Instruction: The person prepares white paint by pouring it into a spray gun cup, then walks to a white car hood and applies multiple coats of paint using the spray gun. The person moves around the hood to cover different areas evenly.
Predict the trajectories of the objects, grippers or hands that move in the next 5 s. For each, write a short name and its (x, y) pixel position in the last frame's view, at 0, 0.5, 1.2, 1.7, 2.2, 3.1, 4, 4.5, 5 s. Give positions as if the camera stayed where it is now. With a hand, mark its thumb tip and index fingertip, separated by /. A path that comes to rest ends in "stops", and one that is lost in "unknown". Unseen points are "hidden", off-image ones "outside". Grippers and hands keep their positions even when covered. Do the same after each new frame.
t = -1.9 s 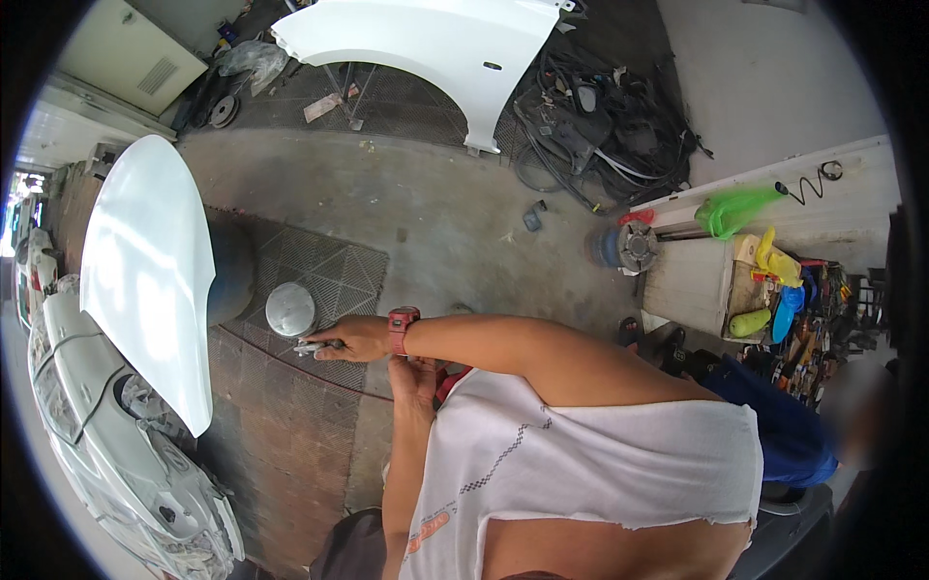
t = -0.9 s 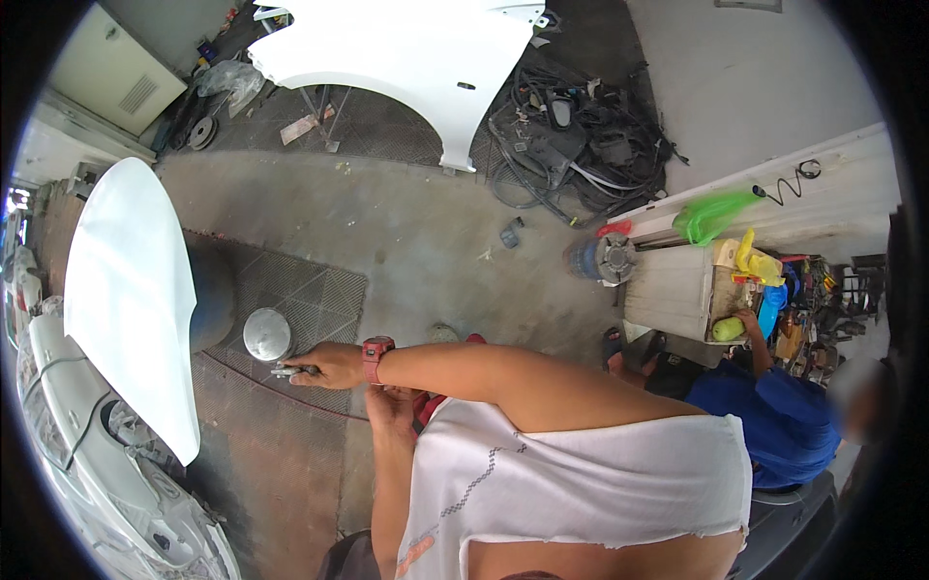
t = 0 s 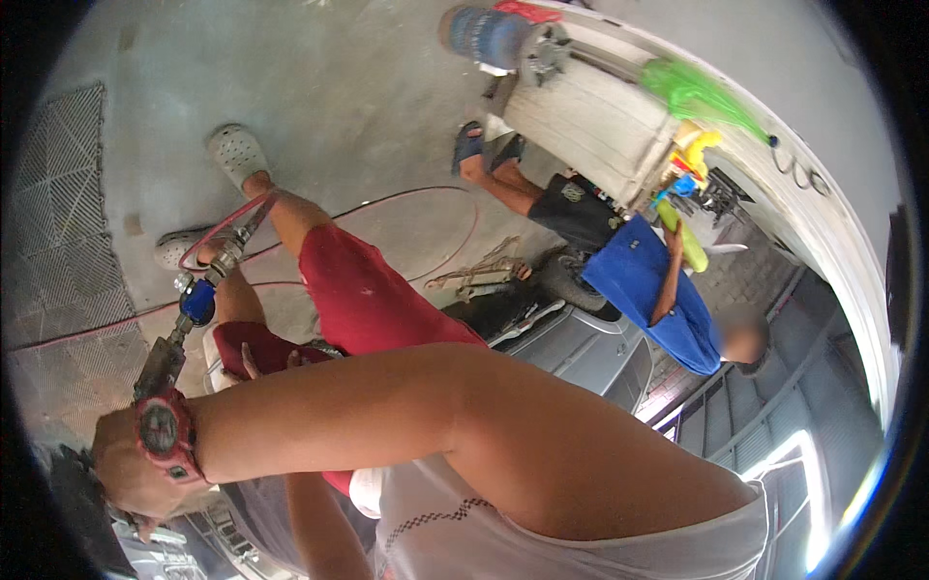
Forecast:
metal spray gun with paint cup: (90, 486) (100, 461) (153, 539) outside outside outside hidden hidden outside
red air hose: (218, 229) (238, 221) (244, 247) (255, 307) (266, 331) (144, 532) (243, 507) (235, 506) hidden
left hand: (272, 381)/(243, 369) (278, 360)/(248, 347) (256, 365)/(267, 319) (255, 405)/(266, 357) (275, 433)/(284, 379) (238, 467)/(241, 430) (191, 470)/(174, 417) (197, 459)/(180, 407) (213, 474)/(192, 447)
right hand: (152, 532)/(137, 488) (160, 498)/(130, 452) (214, 555)/(177, 512) outside/(212, 575) outside outside/(227, 575) outside outside outside

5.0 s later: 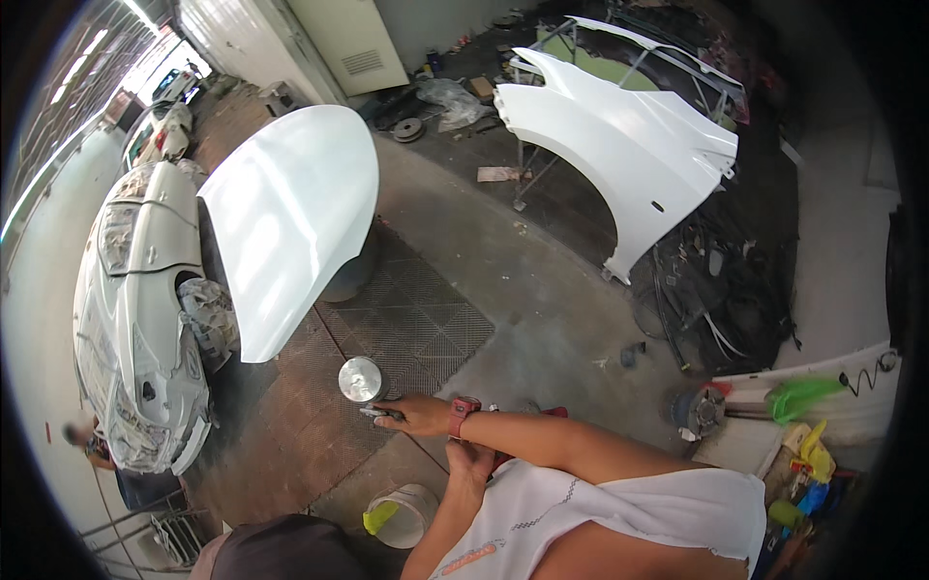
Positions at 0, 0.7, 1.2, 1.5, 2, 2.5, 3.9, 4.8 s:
metal spray gun with paint cup: (366, 396) (375, 390) (386, 379) (399, 328) (314, 368) (307, 344) (253, 349) (388, 188)
red air hose: (334, 338) (427, 451) (422, 454) (487, 448) (437, 459) (388, 451) (442, 449) (456, 404)
left hand: (457, 424)/(472, 409) (462, 428)/(477, 415) (468, 423)/(485, 415) (443, 396)/(455, 390) (377, 412)/(383, 401) (356, 390)/(366, 379) (429, 443)/(450, 450) (397, 466)/(397, 475)
right hand: (378, 424)/(375, 408) (386, 420)/(380, 402) (392, 408)/(389, 390) (393, 350)/(395, 336) (311, 389)/(316, 377) (303, 361)/(313, 355) (244, 362)/(260, 364) (377, 186)/(394, 208)

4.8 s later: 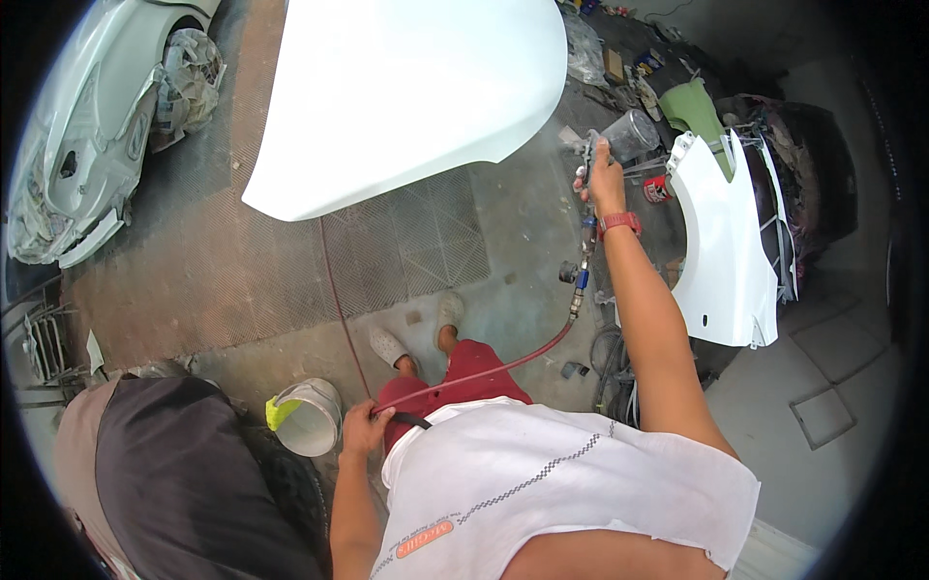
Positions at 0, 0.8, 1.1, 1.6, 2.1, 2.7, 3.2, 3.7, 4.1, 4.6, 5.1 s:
metal spray gun with paint cup: (602, 145) (316, 167) (262, 170) (528, 110) (620, 107) (414, 91) (299, 100) (558, 78) (621, 89) (495, 57) (286, 64)
red air hose: (486, 373) (401, 407) (389, 405) (474, 369) (511, 330) (427, 369) (387, 372) (487, 336) (514, 308) (460, 338) (391, 347)
left hand: (393, 411)/(378, 414) (341, 447)/(340, 453) (337, 452)/(339, 457) (389, 395)/(375, 397) (418, 371)/(404, 376) (353, 399)/(352, 412) (330, 417)/(337, 427) (394, 361)/(382, 368) (420, 341)/(410, 349) (385, 370)/(376, 380) (349, 406)/(350, 416)
right hand: (601, 137)/(580, 160) (291, 171)/(302, 194) (241, 172)/(253, 207) (515, 106)/(504, 129) (611, 98)/(597, 124) (391, 87)/(388, 119) (279, 96)/(288, 139) (548, 72)/(535, 95) (612, 82)/(598, 106) (482, 51)/(470, 80) (257, 70)/(272, 105)

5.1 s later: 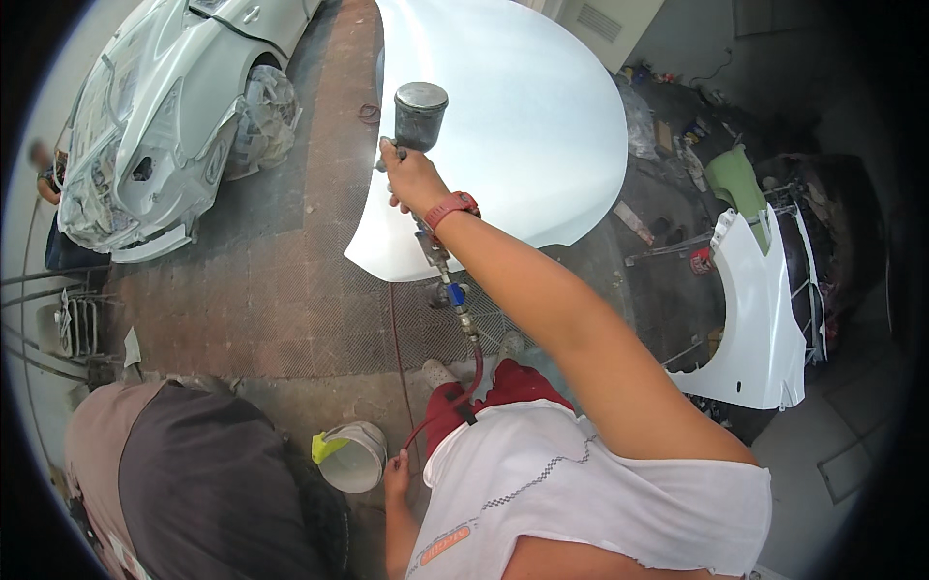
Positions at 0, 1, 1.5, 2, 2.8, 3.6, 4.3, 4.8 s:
metal spray gun with paint cup: (404, 142) (668, 149) (631, 132) (453, 111) (610, 114) (644, 119) (426, 82) (557, 84)
red air hose: (453, 402) (589, 361) (561, 356) (480, 379) (565, 356) (583, 326) (475, 355) (552, 331)
left hand: (406, 450)/(404, 460) (502, 390)/(487, 397) (474, 397)/(462, 404) (425, 426)/(421, 434) (473, 381)/(458, 390) (496, 359)/(478, 369) (420, 419)/(417, 428) (466, 377)/(454, 387)
right hand: (379, 143)/(386, 175) (662, 143)/(650, 165) (619, 128)/(613, 151) (435, 110)/(437, 138) (599, 111)/(595, 134) (635, 114)/(632, 137) (407, 80)/(412, 109) (544, 83)/(544, 106)

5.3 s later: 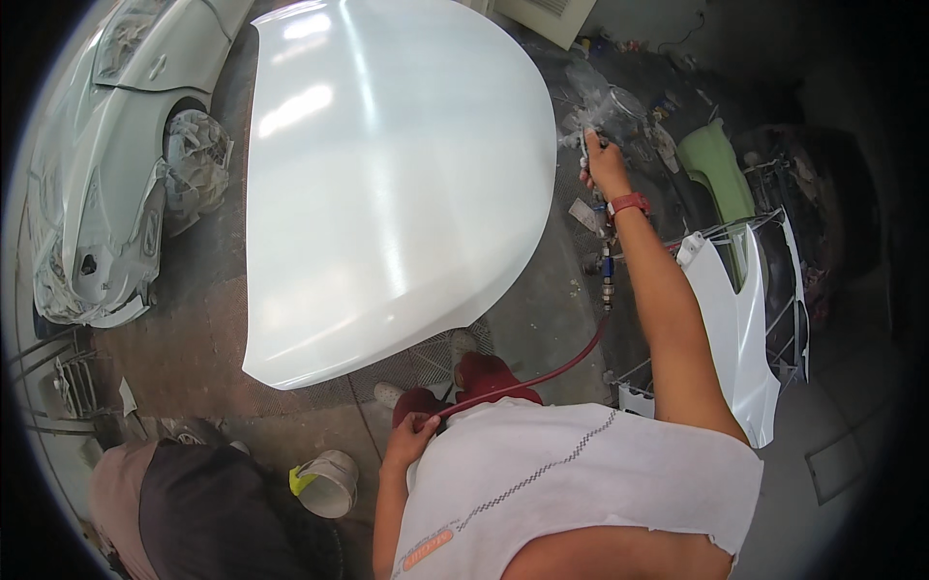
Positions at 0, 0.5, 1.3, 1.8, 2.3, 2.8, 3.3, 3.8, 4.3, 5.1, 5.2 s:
metal spray gun with paint cup: (598, 128) (544, 116) (259, 154) (499, 98) (599, 105) (495, 86) (276, 118) (372, 81) (571, 82) (441, 66) (424, 67)
red air hose: (537, 380) (495, 377) (388, 392) (500, 370) (542, 348) (491, 356) (406, 370) (448, 354) (538, 338) (477, 346) (471, 347)
left hand: (437, 419)/(422, 418) (404, 439)/(401, 442) (340, 465)/(348, 471) (399, 421)/(393, 422) (444, 394)/(431, 396) (399, 425)/(396, 427) (355, 455)/(361, 459) (370, 438)/(373, 440) (436, 392)/(426, 395) (388, 431)/(389, 431) (382, 434)/(383, 434)
right hand: (586, 130)/(583, 156) (527, 112)/(526, 139) (242, 155)/(257, 181) (480, 101)/(485, 122) (592, 104)/(591, 130) (478, 82)/(481, 112) (254, 126)/(273, 149) (351, 85)/(362, 111) (557, 77)/(558, 103) (432, 68)/(439, 97) (411, 69)/(419, 97)

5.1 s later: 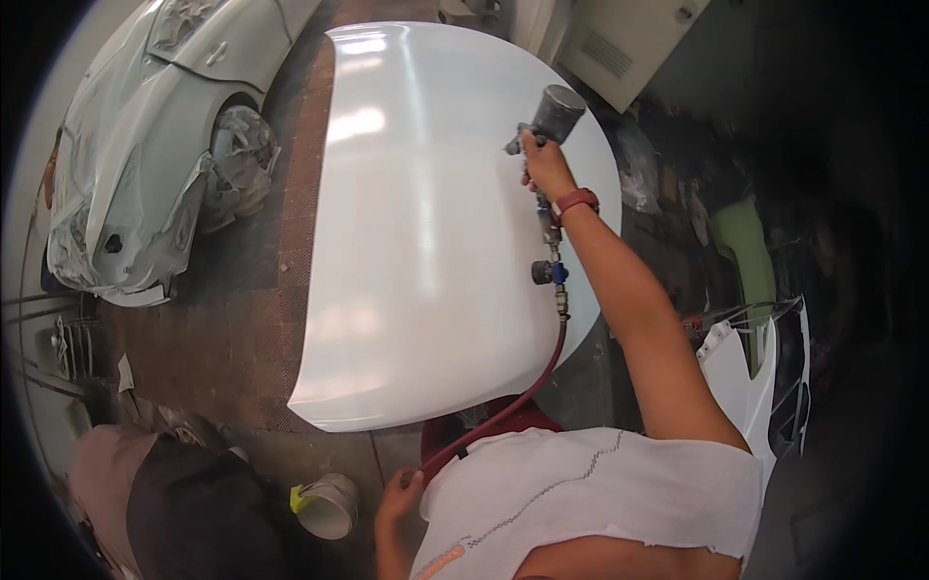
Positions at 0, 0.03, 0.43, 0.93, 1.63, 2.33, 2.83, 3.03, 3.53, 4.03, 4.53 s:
metal spray gun with paint cup: (539, 133) (523, 132) (373, 118) (462, 106) (659, 147) (508, 94) (352, 96) (391, 85) (612, 102) (667, 146) (671, 140)
red air hose: (518, 402) (512, 402) (441, 392) (485, 385) (598, 374) (518, 369) (446, 374) (458, 367) (586, 356) (661, 334) (716, 249)
left hand: (423, 472)/(420, 470) (416, 474)/(414, 472) (375, 483)/(376, 483) (399, 471)/(398, 470) (504, 429)/(490, 428) (438, 463)/(435, 462) (401, 478)/(402, 477) (409, 473)/(411, 473) (524, 439)/(515, 438) (616, 373)/(597, 378) (656, 246)/(640, 251)
right hand: (530, 134)/(530, 164) (511, 131)/(512, 161) (353, 121)/(361, 148) (442, 104)/(447, 132) (650, 145)/(645, 164) (493, 90)/(493, 117) (334, 93)/(342, 123) (373, 82)/(380, 112) (599, 98)/(598, 123) (663, 155)/(654, 160) (676, 151)/(663, 145)

